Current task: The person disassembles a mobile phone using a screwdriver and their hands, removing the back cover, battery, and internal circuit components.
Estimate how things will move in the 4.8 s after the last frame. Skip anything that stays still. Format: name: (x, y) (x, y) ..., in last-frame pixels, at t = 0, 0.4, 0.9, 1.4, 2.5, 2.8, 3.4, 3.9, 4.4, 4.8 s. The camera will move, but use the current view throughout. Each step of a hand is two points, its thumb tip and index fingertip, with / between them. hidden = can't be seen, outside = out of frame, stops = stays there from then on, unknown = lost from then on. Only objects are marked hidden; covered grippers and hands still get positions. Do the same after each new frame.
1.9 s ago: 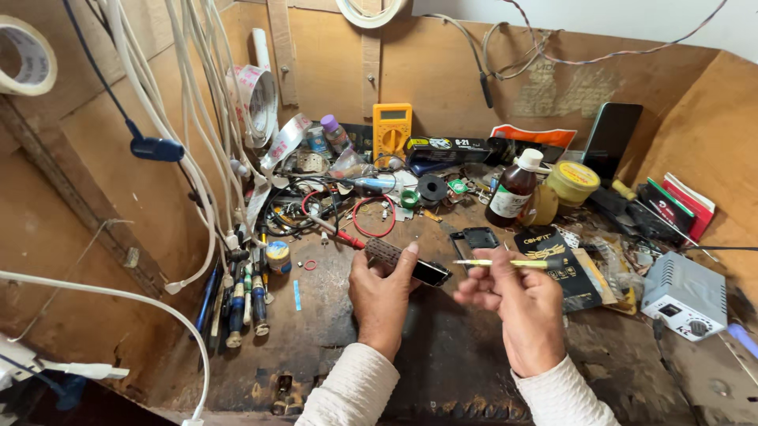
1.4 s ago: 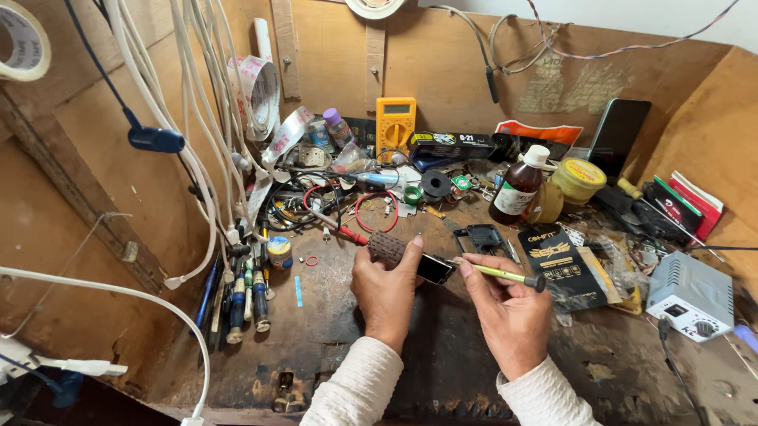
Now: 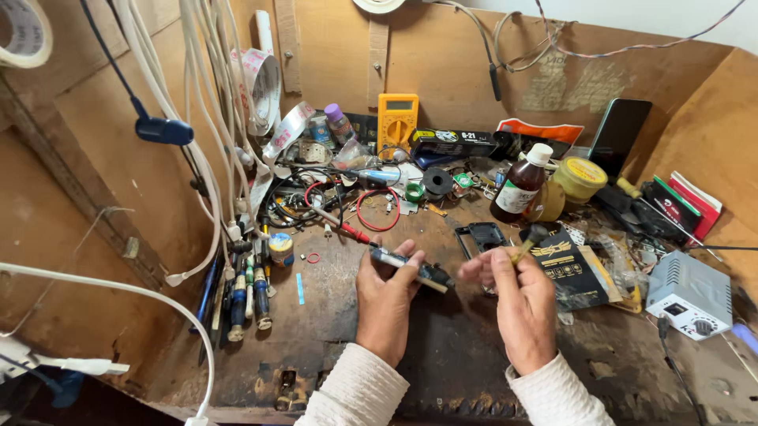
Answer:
blue phone circuit board with keypad and screen: (410, 267) (404, 271) (404, 269) (403, 274) (404, 276) (401, 274) (395, 270) (392, 276) (397, 288) (409, 287)
yellow screwdriver with black cap: (519, 251) (462, 276) (467, 276) (496, 254) (509, 250) (499, 277) (498, 296) (504, 300) stops
small black plastic speaker housing: (439, 278) (433, 287) (433, 285) (461, 253) (446, 321) (446, 321) (465, 301) stops
left hand: (411, 262)/(384, 236) (395, 265)/(385, 240) (393, 264)/(383, 238) (392, 264)/(385, 241) (393, 265)/(387, 244) (392, 265)/(384, 246) (388, 262)/(379, 243) (380, 271)/(355, 242) (393, 303)/(396, 262) (420, 305)/(395, 258)
right hand: (497, 253)/(478, 260) (428, 309)/(449, 273) (433, 305)/(449, 270) (453, 275)/(471, 248) (490, 245)/(470, 251) (464, 290)/(464, 294) (458, 313)/(472, 310) (462, 313)/(475, 308) stops

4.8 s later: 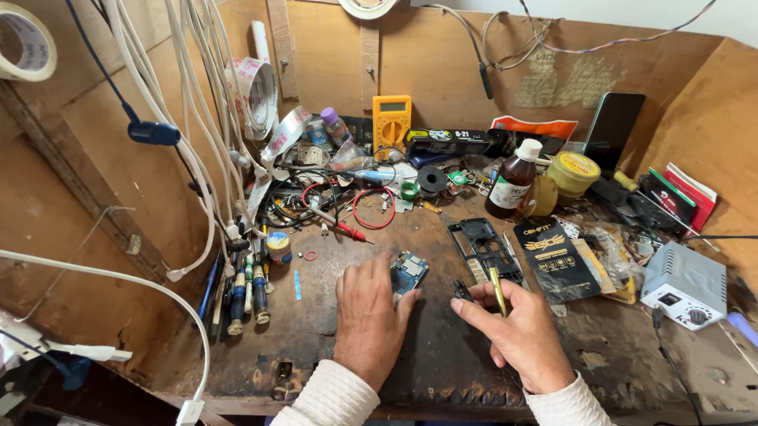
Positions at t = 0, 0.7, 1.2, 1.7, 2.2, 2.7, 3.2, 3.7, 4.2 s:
left hand: (414, 297)/(388, 252) (422, 303)/(386, 255) (363, 273)/(379, 226) (389, 281)/(406, 237) (398, 289)/(387, 240) (399, 292)/(386, 240) (408, 300)/(387, 245) (411, 306)/(383, 242) (419, 293)/(404, 252)

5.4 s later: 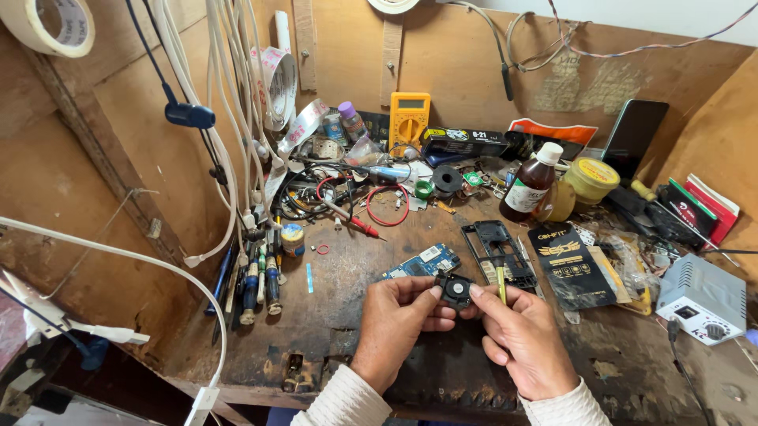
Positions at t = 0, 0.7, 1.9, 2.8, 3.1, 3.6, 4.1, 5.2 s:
left hand: (434, 288)/(441, 283) (434, 290)/(438, 286) (437, 296)/(437, 285) (443, 301)/(445, 281) (446, 305)/(442, 289) (447, 302)/(444, 295) (438, 301)/(440, 288) (440, 293)/(442, 273)
right hand: (482, 290)/(475, 301) (487, 283)/(475, 298) (484, 294)/(475, 285) (486, 291)/(475, 282) (488, 291)/(474, 283) (490, 288)/(475, 286) (486, 290)/(475, 287) (470, 296)/(472, 304)

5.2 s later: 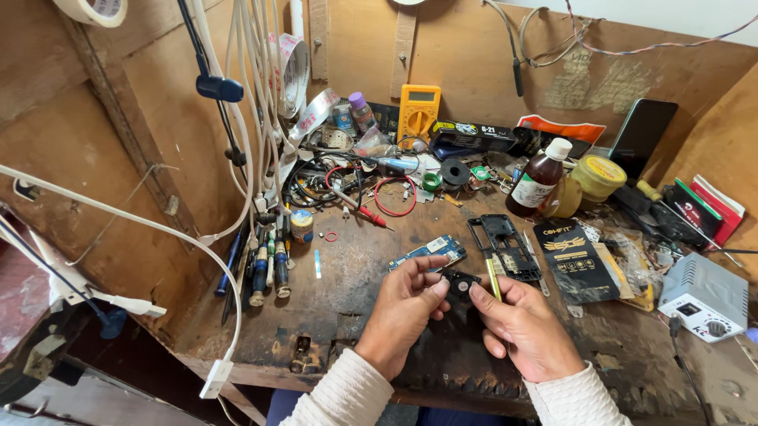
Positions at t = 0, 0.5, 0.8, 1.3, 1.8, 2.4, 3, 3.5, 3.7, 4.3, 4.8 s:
yellow screwdriver with black cap: (493, 279) (487, 273) (486, 272) (480, 255) (477, 255) (475, 254) (479, 252) (473, 254) stops
small black plastic speaker housing: (458, 284) (453, 277) (451, 272) (447, 256) (447, 258) (441, 256) (448, 256) (441, 256) stops
small round phone speaker: (463, 285) (456, 278) (453, 274) (451, 259) (449, 261) (443, 257) hidden hidden hidden hidden hidden
left hand: (446, 284)/(448, 264) (438, 275)/(436, 259) (435, 271)/(428, 254) (435, 252)/(436, 239) (435, 251)/(430, 236) (429, 247)/(430, 243) (435, 249)/(438, 248) (429, 249)/(432, 253) stops
right hand: (476, 288)/(477, 296) (470, 278)/(472, 283) (467, 274)/(465, 277) (461, 256)/(458, 264) (457, 258)/(454, 266) (454, 256)/(451, 261) (455, 259)/(453, 261) (445, 262)/(446, 264) stops

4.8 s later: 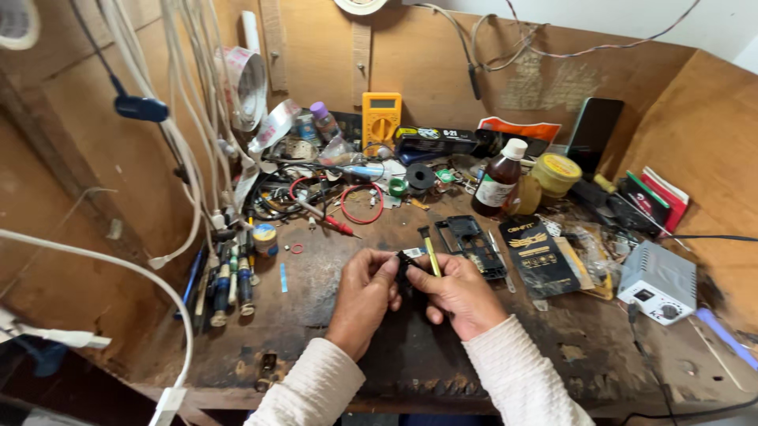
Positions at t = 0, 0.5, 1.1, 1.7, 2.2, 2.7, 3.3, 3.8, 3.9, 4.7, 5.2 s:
left hand: (395, 259)/(398, 263) (396, 262)/(397, 261) (388, 256)/(390, 260) (389, 259)/(386, 254) (391, 258)/(388, 254) (395, 256)/(399, 263) stops
right hand: (412, 271)/(407, 271) (411, 272)/(407, 270) (412, 268)/(411, 271) (412, 269)/(408, 277) (414, 268)/(408, 277) (426, 263)/(430, 274) (425, 264)/(434, 277) (432, 263)/(439, 273) (433, 263)/(440, 274) (432, 255)/(434, 274) (432, 254)/(428, 269)

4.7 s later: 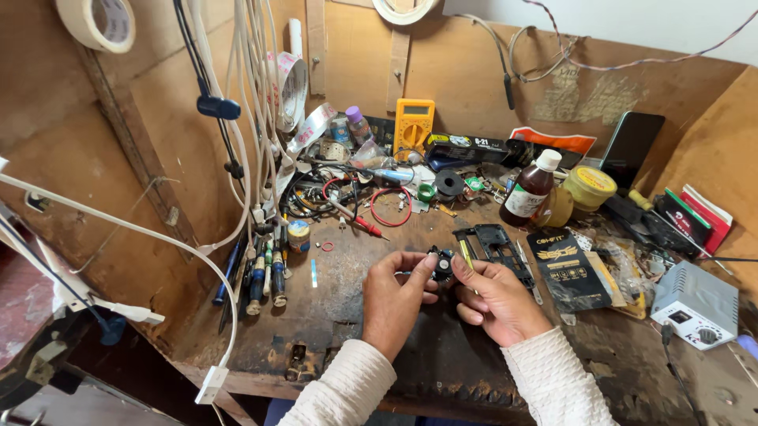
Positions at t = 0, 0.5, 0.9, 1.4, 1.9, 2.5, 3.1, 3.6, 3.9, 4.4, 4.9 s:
yellow screwdriver with black cap: (467, 258) (465, 256) (467, 260) (474, 258) (473, 262) (471, 263) (469, 262) (469, 262) (469, 262) (478, 259) (486, 240)
small black plastic speaker housing: (442, 264) (440, 261) (439, 256) (443, 261) (432, 262) (429, 265) (428, 266) (430, 265) (430, 264) (441, 260) (442, 241)
small round phone speaker: (444, 264) (443, 267) (439, 260) (443, 266) (432, 267) (432, 270) (431, 268) (432, 269) (430, 269) (418, 260) (415, 257)
left hand: (431, 257)/(428, 262) (431, 258)/(428, 265) (438, 270)/(429, 264) (440, 272)/(430, 269) (426, 263)/(417, 256) (425, 266)/(411, 255) (422, 265)/(404, 256) (422, 266)/(405, 254) (422, 265)/(404, 253) (408, 258)/(400, 244) (402, 256)/(407, 248)
right hand: (461, 260)/(462, 278) (461, 259)/(456, 274) (457, 266)/(453, 274) (466, 260)/(461, 279) (462, 268)/(449, 269) (453, 270)/(448, 277) (451, 271)/(448, 277) (456, 268)/(454, 274) (457, 268)/(455, 274) (465, 263)/(462, 271) (466, 243)/(465, 255)

